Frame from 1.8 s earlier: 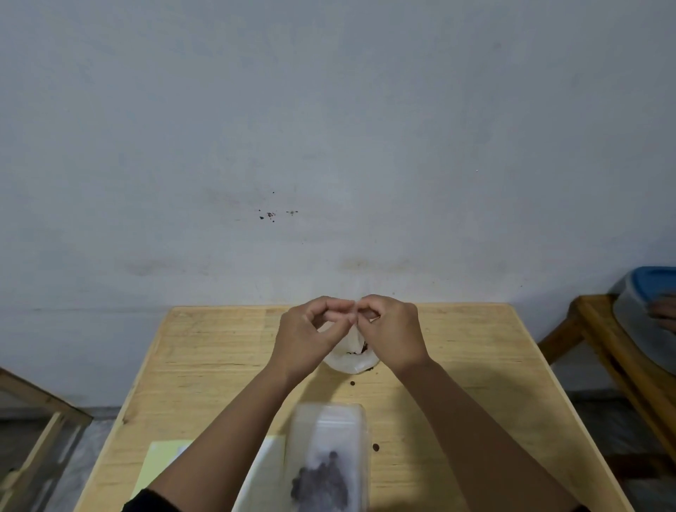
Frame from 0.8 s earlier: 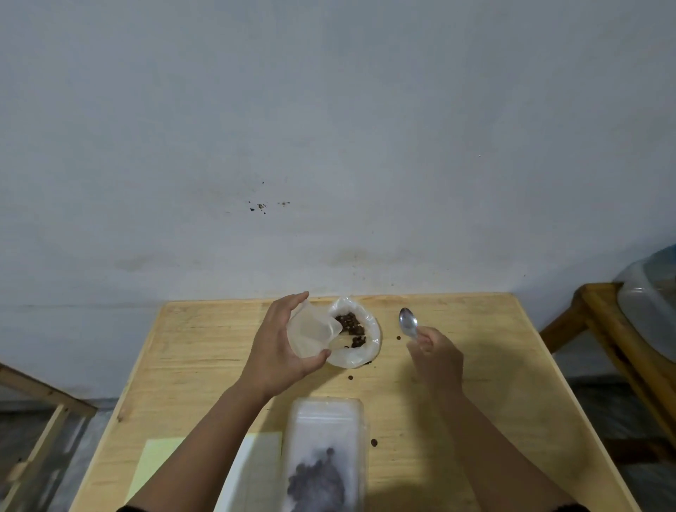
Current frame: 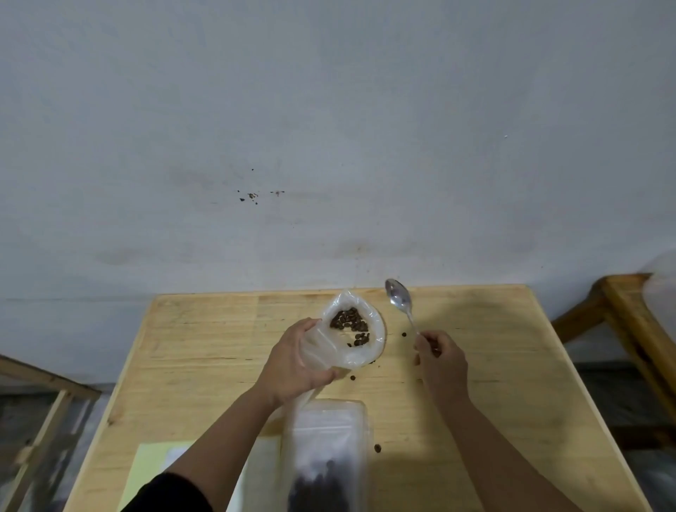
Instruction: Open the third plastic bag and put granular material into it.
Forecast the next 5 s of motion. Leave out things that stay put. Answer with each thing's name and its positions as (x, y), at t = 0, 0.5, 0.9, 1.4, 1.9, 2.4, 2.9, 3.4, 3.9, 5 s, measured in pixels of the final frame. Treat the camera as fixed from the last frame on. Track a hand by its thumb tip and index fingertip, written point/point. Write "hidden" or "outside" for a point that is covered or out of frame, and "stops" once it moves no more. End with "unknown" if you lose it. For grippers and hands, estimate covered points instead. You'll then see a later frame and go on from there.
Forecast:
clear zip pouch for coffee beans: (315, 361) (317, 360) (313, 362) (303, 358) (312, 357) (310, 358) (308, 356) (311, 353) (312, 355) (308, 348)
metal spoon: (408, 312) (373, 335) (367, 328) (368, 314) (380, 333) (385, 317) (381, 301) (377, 333) (389, 309) (382, 315)
left hand: (347, 373)/(320, 318) (347, 364)/(323, 318) (346, 358)/(325, 320) (333, 355)/(314, 310) (342, 361)/(322, 312) (340, 362)/(319, 313) (339, 356)/(318, 309) (341, 357)/(321, 309) (344, 356)/(322, 308) (338, 351)/(319, 304)
right hand: (419, 337)/(415, 340) (389, 351)/(387, 354) (390, 344)/(380, 342) (384, 323)/(374, 313) (408, 331)/(392, 332) (418, 313)/(399, 315) (414, 297)/(396, 295) (401, 331)/(385, 332) (420, 300)/(402, 304) (407, 311)/(395, 312)

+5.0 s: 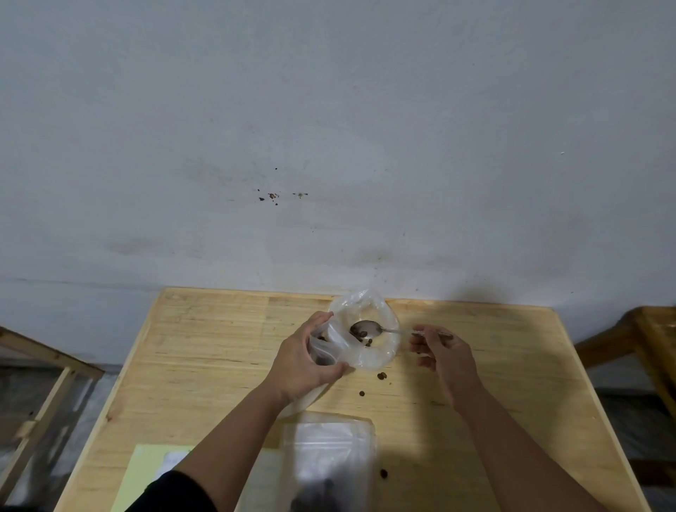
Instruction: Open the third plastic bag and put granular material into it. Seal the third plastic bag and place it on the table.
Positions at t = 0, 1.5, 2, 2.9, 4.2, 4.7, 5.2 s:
metal spoon: (398, 331) (394, 347) (400, 324) (399, 333) (382, 319) (427, 323) (443, 355)
left hand: (350, 367)/(333, 315) (351, 374)/(334, 322) (353, 375)/(335, 321) (352, 367)/(337, 316) (350, 367)/(329, 315) (347, 363)/(320, 307) (347, 368)/(320, 310)
right hand: (425, 330)/(413, 329) (418, 343)/(402, 345) (430, 313)/(414, 318) (420, 321)/(410, 328) (416, 301)/(398, 310) (459, 332)/(443, 325) (457, 385)/(453, 382)

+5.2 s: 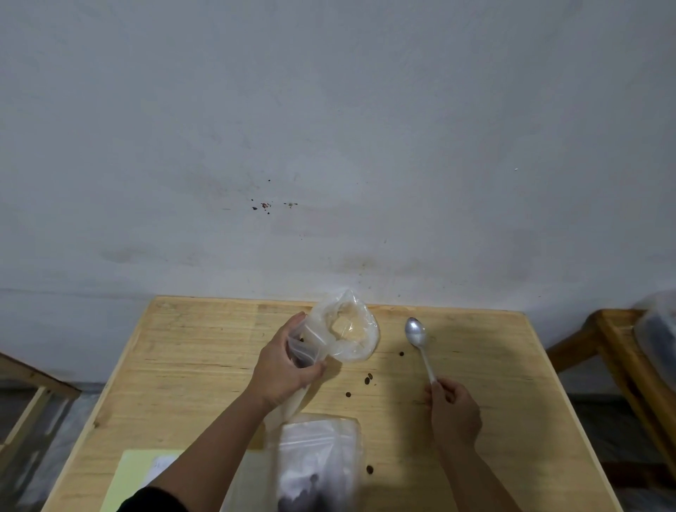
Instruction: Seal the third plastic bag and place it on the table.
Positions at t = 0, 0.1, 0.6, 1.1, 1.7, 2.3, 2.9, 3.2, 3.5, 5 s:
clear zip pouch for coffee beans: (303, 361) (302, 362) (303, 357) (345, 333) (350, 394) (335, 430) (20, 509) outside outside outside
metal spoon: (424, 355) (420, 354) (413, 367) stops
left hand: (334, 366)/(308, 314) (335, 369)/(307, 314) (328, 360)/(307, 307) (362, 344)/(350, 281) (332, 310)/(341, 307) (314, 337)/(316, 339) (48, 426)/(9, 381) outside outside outside
right hand: (437, 384)/(434, 382) (433, 384)/(430, 384) (424, 375)/(423, 379) (361, 300)/(356, 299) (384, 315)/(388, 293) (342, 342)/(341, 338) (67, 382)/(57, 381) (126, 450)/(144, 430) outside outside

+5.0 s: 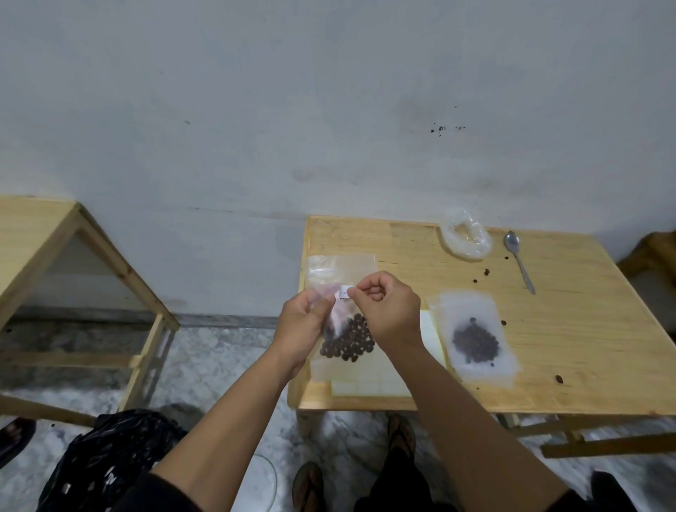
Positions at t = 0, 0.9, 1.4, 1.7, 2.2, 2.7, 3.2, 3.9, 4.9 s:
clear zip pouch for coffee beans: (343, 319) (351, 301) (364, 280) (376, 258) (373, 257) stops
clear zip pouch of coffee beans: (474, 337) (474, 337) (474, 337) (474, 337) (474, 337) (474, 337) (467, 336) (400, 300) (309, 332)
small white sticker label: (344, 292) (355, 276) (367, 260) (372, 241) (368, 243) stops
small white sticker label: (365, 339) (365, 339) (365, 339) (365, 339) (365, 339) (365, 339) (365, 339) hidden (361, 311)
left hand: (332, 296)/(329, 315) (342, 265)/(348, 269) (354, 253)/(357, 264) (363, 253)/(343, 240) (357, 261)/(351, 251) (406, 263)/(402, 255) (449, 319)/(431, 298) (388, 281)/(388, 268) (300, 308)/(299, 291)
right hand: (351, 287)/(358, 290) (361, 261)/(383, 240) (382, 258)/(384, 235) (391, 263)/(393, 257) (388, 261)/(383, 253) (424, 277)/(421, 270) (481, 321)/(486, 306) (425, 284)/(426, 267) (374, 311)/(372, 313)

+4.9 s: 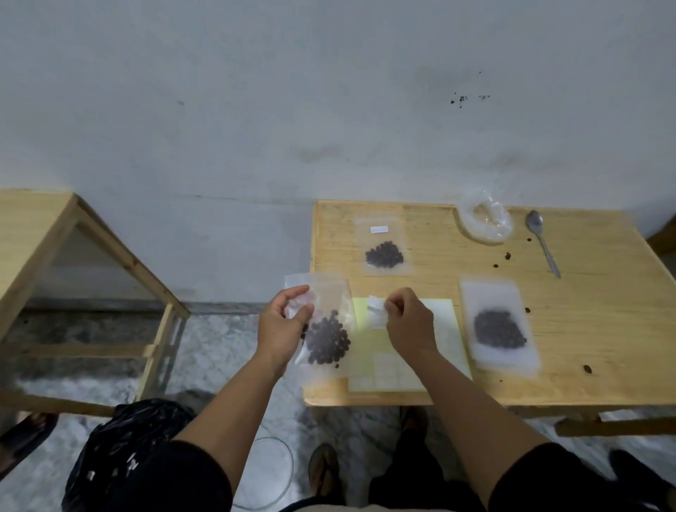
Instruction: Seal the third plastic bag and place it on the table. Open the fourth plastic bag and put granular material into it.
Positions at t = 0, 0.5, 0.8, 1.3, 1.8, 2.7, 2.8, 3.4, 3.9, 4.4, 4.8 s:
clear zip pouch of coffee beans: (322, 328) (345, 320) (345, 317) (352, 302) (374, 288) (390, 239) (388, 242) stops
clear zip pouch of coffee beans: (499, 324) (499, 324) (499, 324) (499, 324) (499, 324) (499, 324) (499, 324) (499, 324) (498, 319) (453, 287) (335, 305)
small white sticker label: (376, 304) (346, 287) (342, 287) (351, 272) (369, 262) (383, 225) stops
left hand: (312, 303)/(311, 286) (337, 291)/(339, 270) (342, 292)/(339, 269) (341, 271)/(336, 255) (368, 258)/(363, 249) (376, 247)/(366, 234) (375, 251)/(364, 238) (442, 267)/(434, 255) (473, 302)/(465, 290) (441, 260)/(441, 243) (317, 280)/(314, 262)
right hand: (390, 304)/(388, 306) (357, 283)/(358, 285) (356, 280)/(358, 282) (363, 270)/(374, 256) (376, 254)/(375, 252) (406, 242)/(402, 230) (405, 247)/(400, 234) (474, 260)/(469, 252) (516, 307)/(518, 295) (466, 265)/(467, 251) (402, 321)/(402, 317)

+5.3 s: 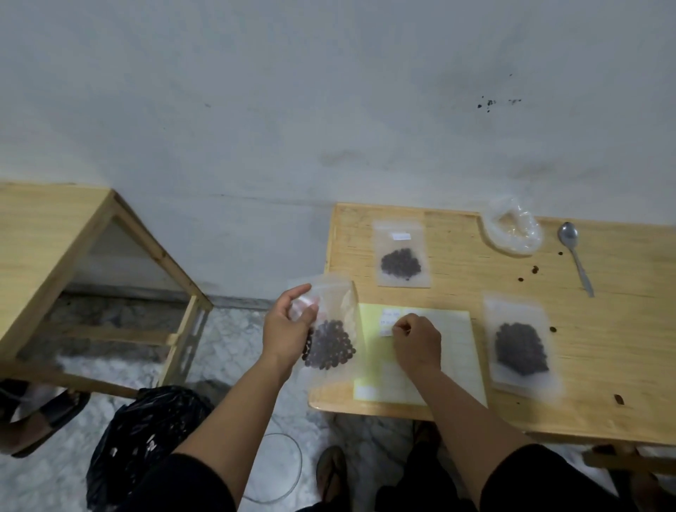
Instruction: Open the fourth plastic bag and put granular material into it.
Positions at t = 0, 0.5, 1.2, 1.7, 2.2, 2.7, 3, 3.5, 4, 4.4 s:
clear zip pouch of coffee beans: (326, 333) (345, 315) (357, 309) (382, 303) (402, 294) (411, 252) (403, 252) stops
small white sticker label: (389, 330) (342, 286) (355, 278) (377, 272) (402, 267) (409, 230) (402, 233) stops
left hand: (314, 303)/(312, 285) (329, 285)/(334, 265) (343, 275)/(344, 254) (379, 270)/(375, 254) (395, 256)/(397, 250) (397, 247)/(391, 234) (390, 250)/(381, 237) (401, 248)/(391, 230) (479, 314)/(481, 297) (506, 330)/(499, 313)
right hand: (401, 328)/(395, 332) (355, 280)/(357, 282) (362, 276)/(376, 260) (381, 270)/(383, 264) (407, 257)/(409, 258) (429, 247)/(428, 241) (423, 249)/(419, 242) (422, 272)/(432, 249) (514, 312)/(533, 285) (531, 346)/(546, 324)

